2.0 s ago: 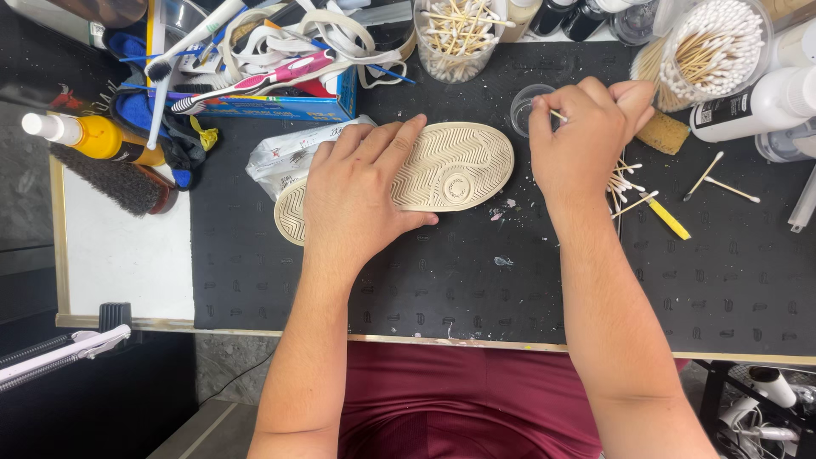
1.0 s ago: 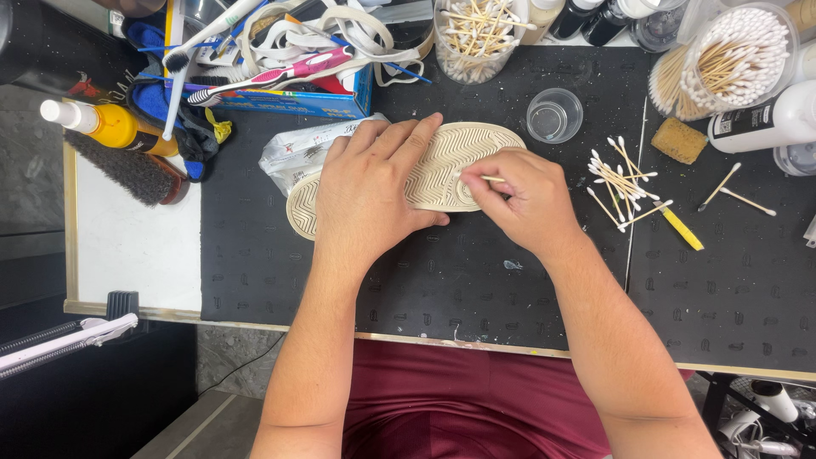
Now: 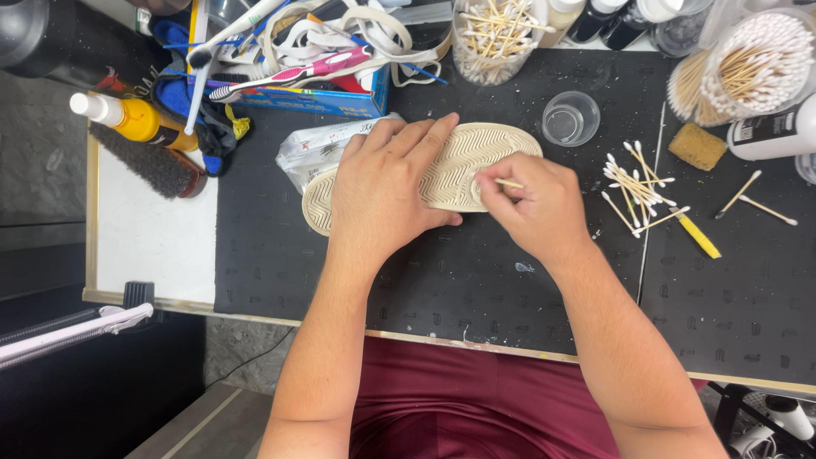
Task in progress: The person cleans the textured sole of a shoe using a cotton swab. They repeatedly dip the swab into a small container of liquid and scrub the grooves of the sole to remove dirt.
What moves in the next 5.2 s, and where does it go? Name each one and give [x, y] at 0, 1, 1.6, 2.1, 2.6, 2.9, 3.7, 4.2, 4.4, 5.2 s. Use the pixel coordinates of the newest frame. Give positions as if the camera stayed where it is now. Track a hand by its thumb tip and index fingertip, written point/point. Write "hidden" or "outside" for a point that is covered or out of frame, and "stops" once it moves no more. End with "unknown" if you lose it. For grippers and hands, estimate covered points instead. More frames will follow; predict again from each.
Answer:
shoe with cream textured sole: [421, 176] [421, 188] [422, 192] [423, 196] [411, 188] stops
wooden cotton swab: [502, 182] [524, 166] [583, 124] [579, 117] [488, 162] [495, 161] [484, 170] stops
left hand: [452, 227]/[453, 114] [461, 227]/[444, 124] [453, 227]/[435, 130] [457, 228]/[424, 132] [456, 218]/[404, 119] stops
right hand: [483, 179]/[488, 177] [509, 160]/[513, 163] [572, 125]/[577, 128] [565, 119]/[573, 124] [476, 156]/[475, 152] [481, 156]/[481, 152] [470, 164]/[476, 165] [465, 172]/[470, 172] [471, 163]/[477, 164] [467, 170]/[471, 166]

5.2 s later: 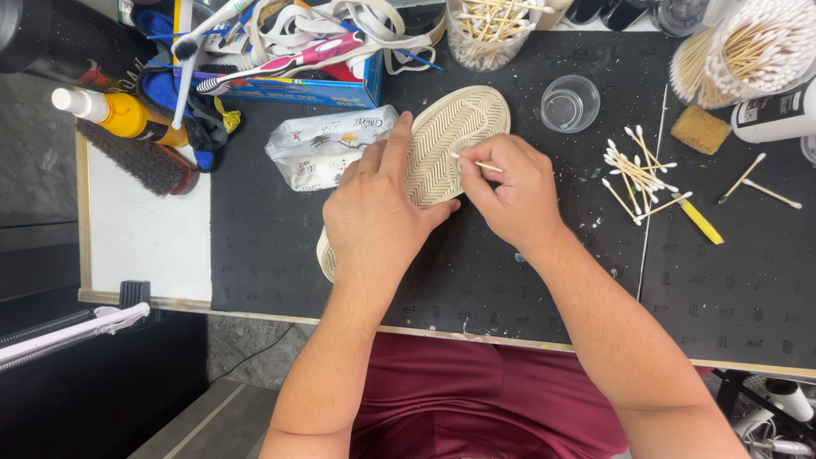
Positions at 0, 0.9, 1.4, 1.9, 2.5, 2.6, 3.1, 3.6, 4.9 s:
shoe with cream textured sole: [413, 181] [413, 184] [414, 184] [422, 184] [433, 187] [434, 188] [431, 179] [435, 174] [410, 179]
wooden cotton swab: [478, 163] [483, 164] [482, 160] [586, 134] [579, 130] [579, 128] [578, 115] [582, 111] hidden
left hand: [455, 212]/[403, 111] [458, 211]/[406, 111] [457, 215]/[406, 113] [440, 238]/[434, 117] [458, 253]/[444, 119] [477, 246]/[447, 122] [484, 184]/[467, 109] [450, 238]/[459, 123] [428, 227]/[450, 115]
right hand: [465, 163]/[469, 158] [467, 164]/[474, 162] [469, 160]/[474, 157] [596, 145]/[597, 136] [590, 142]/[581, 137] [590, 140]/[581, 138] [587, 131]/[579, 131] [589, 127]/[579, 130] [631, 40]/[641, 23]

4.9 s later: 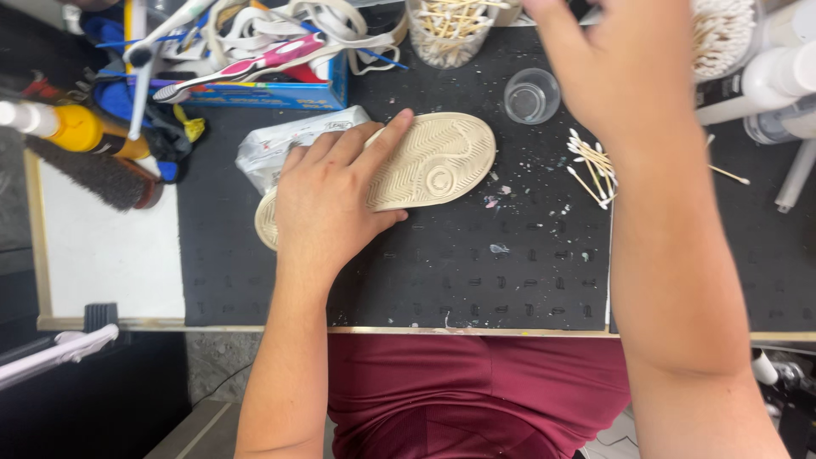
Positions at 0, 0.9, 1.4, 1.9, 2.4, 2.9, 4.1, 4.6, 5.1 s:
wooden cotton swab: hidden [600, 104] [541, 92] [529, 106] [470, 158] [453, 160] [468, 154] [464, 151] [446, 162]
right hand: [568, 27]/[575, 11] [598, 115]/[604, 115] [538, 97]/[541, 98] [526, 109]/[530, 109] [465, 165]/[468, 155] [454, 166]/[456, 155] [465, 160]/[467, 152] [455, 160]/[457, 153] [446, 166]/[449, 158]

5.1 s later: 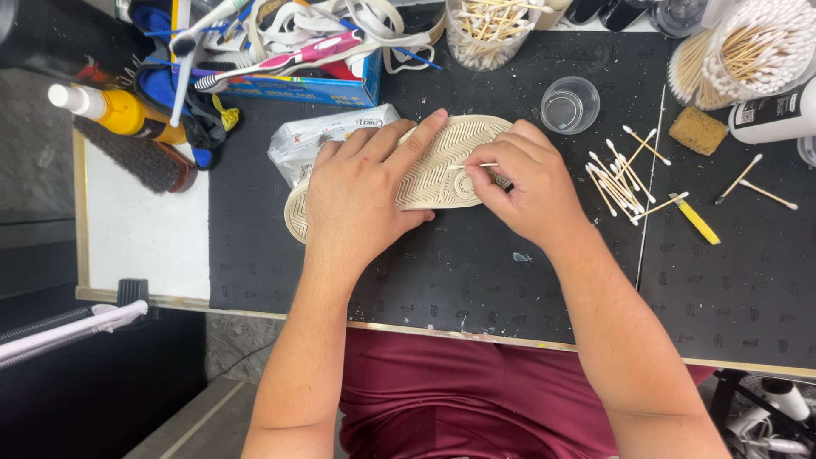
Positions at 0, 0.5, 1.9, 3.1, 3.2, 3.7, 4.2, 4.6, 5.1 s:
wooden cotton swab: [476, 166] [479, 159] [495, 162] [485, 164] [492, 163] [600, 94] [576, 98] [492, 172] [491, 176]
right hand: [475, 170]/[479, 162] [476, 167]/[476, 156] [491, 166]/[493, 159] [478, 170]/[482, 157] [484, 170]/[488, 156] [594, 95]/[606, 94] [576, 103]/[584, 101] [489, 176]/[507, 167] [485, 180]/[486, 168]

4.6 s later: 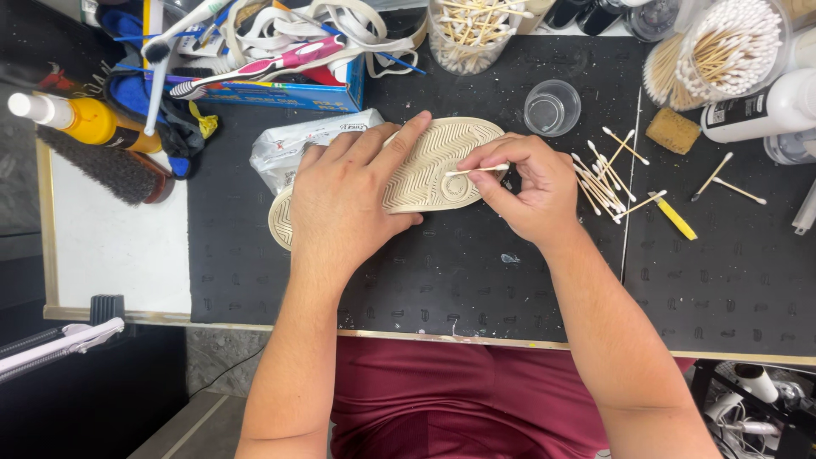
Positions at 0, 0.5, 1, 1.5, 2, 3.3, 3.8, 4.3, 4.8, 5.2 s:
right hand: [475, 173]/[492, 164] [471, 177]/[471, 166] [476, 170]/[479, 158] [468, 171]/[468, 160] [473, 169]/[474, 157] [469, 168]/[472, 156] [463, 169]/[464, 158] [467, 168]/[467, 158] [468, 166]/[470, 155] [464, 170]/[465, 160]

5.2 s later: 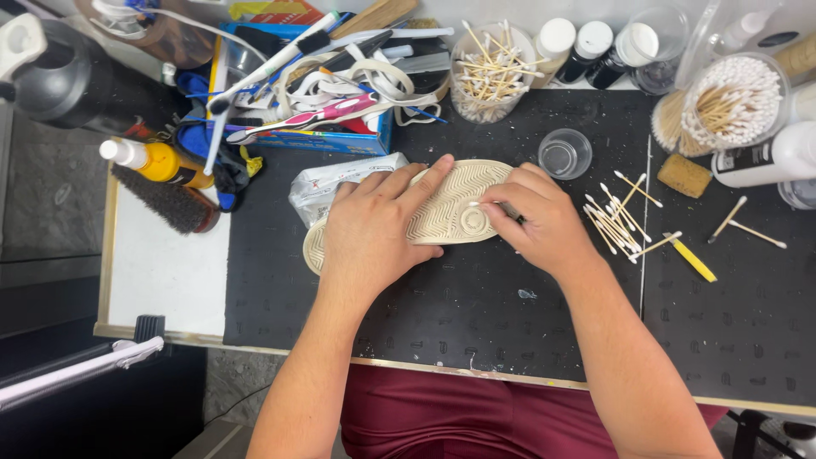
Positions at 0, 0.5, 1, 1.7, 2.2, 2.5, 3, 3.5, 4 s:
wooden cotton swab: [493, 204] [501, 202] [503, 203] [500, 209] [578, 155] [574, 149] [506, 193] [494, 203] [484, 209]
right hand: [482, 211]/[483, 201] [485, 209]/[487, 200] [486, 209]/[489, 200] [490, 213]/[493, 203] [567, 156]/[571, 151] [564, 149]/[567, 147] [498, 193]/[498, 188] [484, 205]/[483, 201] [470, 212]/[472, 206]

